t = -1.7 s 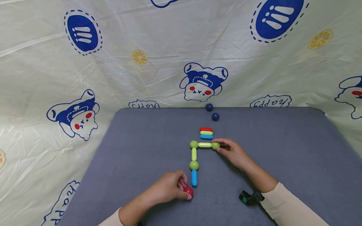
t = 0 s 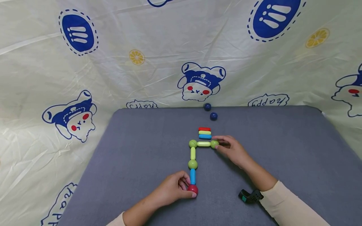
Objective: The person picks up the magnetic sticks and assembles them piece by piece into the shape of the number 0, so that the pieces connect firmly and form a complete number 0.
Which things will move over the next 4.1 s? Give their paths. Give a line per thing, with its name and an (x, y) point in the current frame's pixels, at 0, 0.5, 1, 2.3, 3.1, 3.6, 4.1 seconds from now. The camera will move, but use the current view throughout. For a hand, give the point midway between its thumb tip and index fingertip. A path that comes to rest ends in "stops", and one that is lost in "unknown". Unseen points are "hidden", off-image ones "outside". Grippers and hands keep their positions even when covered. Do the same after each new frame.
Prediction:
light blue magnetic stick: (205, 136) (205, 136) (205, 136) (209, 140) (207, 182) (207, 189) (207, 188)
right hand: (219, 141) (216, 136) (214, 135) (217, 140) (215, 181) (214, 188) (214, 187)

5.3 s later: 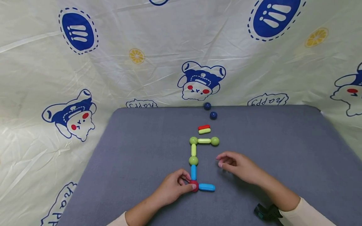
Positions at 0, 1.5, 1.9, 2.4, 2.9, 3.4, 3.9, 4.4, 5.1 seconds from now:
dark blue magnetic ball: (213, 116) (213, 116) (214, 116) (214, 120) (218, 124) (224, 130) (231, 141) (227, 159) (222, 185)
right hand: (222, 161) (220, 116) (218, 114) (217, 118) (221, 122) (228, 128) (234, 139) (230, 156) (225, 183)

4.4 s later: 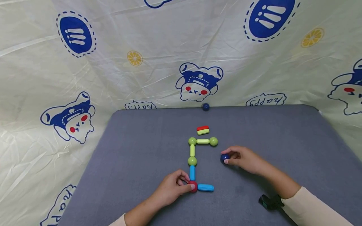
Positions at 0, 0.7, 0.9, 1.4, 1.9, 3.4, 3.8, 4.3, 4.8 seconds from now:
dark blue magnetic ball: (225, 159) (220, 186) stops
right hand: (228, 157) (224, 183) (223, 184) (223, 183) (223, 183) (225, 168) (222, 148) (214, 133) (210, 131)

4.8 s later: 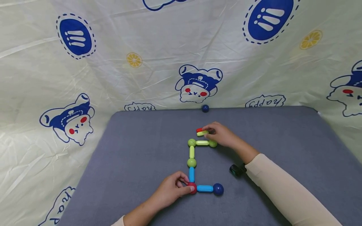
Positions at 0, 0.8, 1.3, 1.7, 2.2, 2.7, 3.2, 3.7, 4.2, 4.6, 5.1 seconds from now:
light green magnetic stick: (203, 133) (202, 135) (205, 131) (210, 129) (213, 137) (217, 155) (219, 172) (218, 175) (216, 174) stops
right hand: (209, 133) (209, 135) (211, 132) (214, 129) (218, 137) (221, 151) (221, 168) stops

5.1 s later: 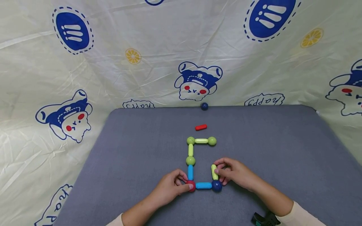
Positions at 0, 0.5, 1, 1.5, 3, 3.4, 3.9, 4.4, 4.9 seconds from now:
dark blue magnetic ball: (204, 106) (204, 106) (204, 106) (204, 106) (204, 107) (207, 110) (217, 115) (224, 128) (225, 143)
right hand: (219, 167) (220, 166) (225, 151) (222, 125) (209, 107) (211, 110) (221, 115) (227, 126) (228, 142)

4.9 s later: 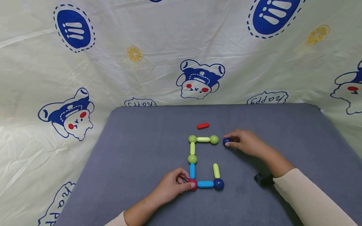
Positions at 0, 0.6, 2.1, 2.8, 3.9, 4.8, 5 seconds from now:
dark blue magnetic ball: (227, 142) (219, 154) (215, 159) stops
left hand: (198, 180) (198, 180) (215, 181) (224, 186) (224, 185) (211, 152) (207, 140)
right hand: (230, 141) (223, 153) (220, 156) (220, 157) (221, 158) stops

